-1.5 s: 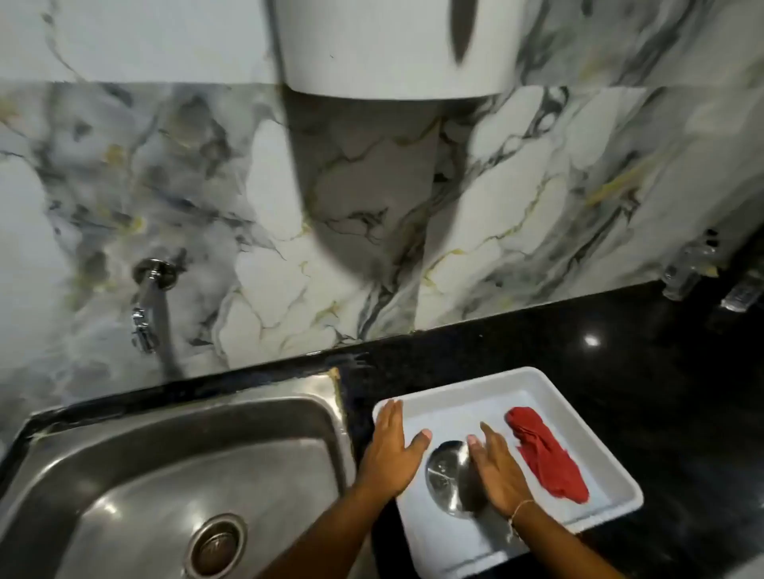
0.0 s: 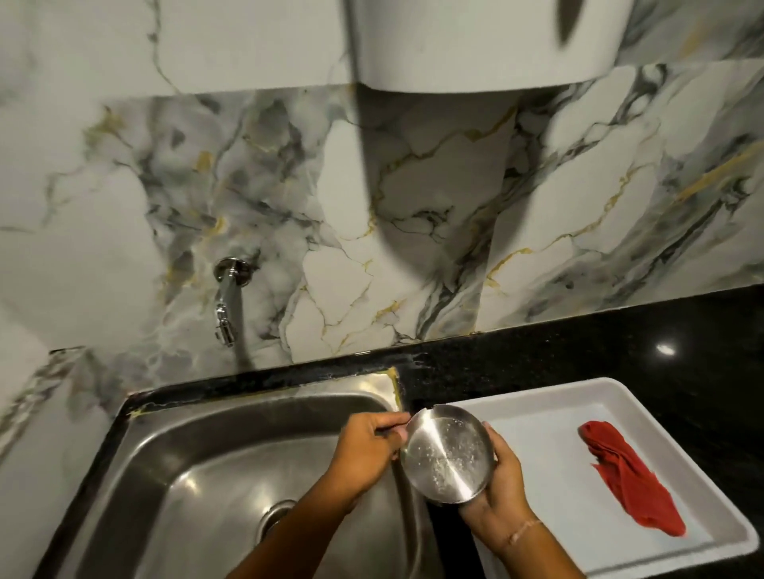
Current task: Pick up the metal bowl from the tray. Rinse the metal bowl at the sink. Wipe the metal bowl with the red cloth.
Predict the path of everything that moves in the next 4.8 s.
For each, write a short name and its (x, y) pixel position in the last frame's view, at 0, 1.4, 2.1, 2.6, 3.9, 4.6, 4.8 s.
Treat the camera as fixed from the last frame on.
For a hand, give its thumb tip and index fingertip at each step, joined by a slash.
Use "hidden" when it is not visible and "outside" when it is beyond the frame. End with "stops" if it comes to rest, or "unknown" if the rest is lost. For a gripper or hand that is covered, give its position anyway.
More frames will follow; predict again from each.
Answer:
small steel bowl: (446, 454) (255, 371) (248, 373) (266, 381) (267, 451) (326, 465) (361, 472)
left hand: (403, 433)/(410, 417) (239, 328)/(238, 333) (240, 330)/(243, 329) (240, 330)/(236, 337) (247, 322)/(220, 283) (288, 429)/(321, 432) (328, 434)/(367, 439)
right hand: (472, 424)/(440, 426) (271, 344)/(246, 361) (262, 346)/(238, 363) (275, 351)/(259, 371) (256, 461)/(265, 425) (374, 415)/(359, 409) (424, 421)/(421, 402)

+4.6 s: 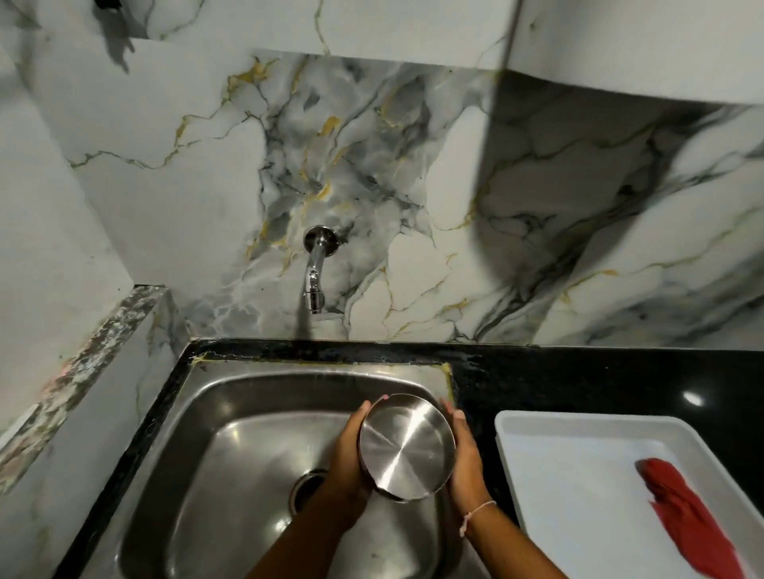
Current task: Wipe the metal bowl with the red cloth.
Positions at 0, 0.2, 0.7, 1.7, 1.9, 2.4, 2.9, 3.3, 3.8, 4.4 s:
small steel bowl: (407, 446) (447, 461) (522, 499) (537, 501) (545, 533) (533, 517) (484, 454) (482, 457) (483, 464) (492, 453)
red cloth: (690, 521) (690, 521) (731, 532) (591, 553) (575, 548) (578, 576) (538, 495) (499, 519) (598, 507) (564, 538)
left hand: (373, 404)/(401, 413) (413, 418)/(451, 430) (497, 457)/(528, 468) (527, 469)/(548, 474) (543, 479)/(549, 474) (533, 469)/(547, 467) (489, 423)/(505, 454) (460, 419)/(483, 435) (471, 442)/(483, 460) (464, 428)/(464, 434)
right hand: (454, 408)/(434, 398) (503, 423)/(496, 404) (636, 482)/(658, 459) (555, 559)/(530, 523) (590, 570)/(549, 556) (547, 556)/(538, 554) (537, 531)/(516, 479) (519, 575)/(481, 520) (590, 501)/(587, 455) (561, 516)/(559, 482)

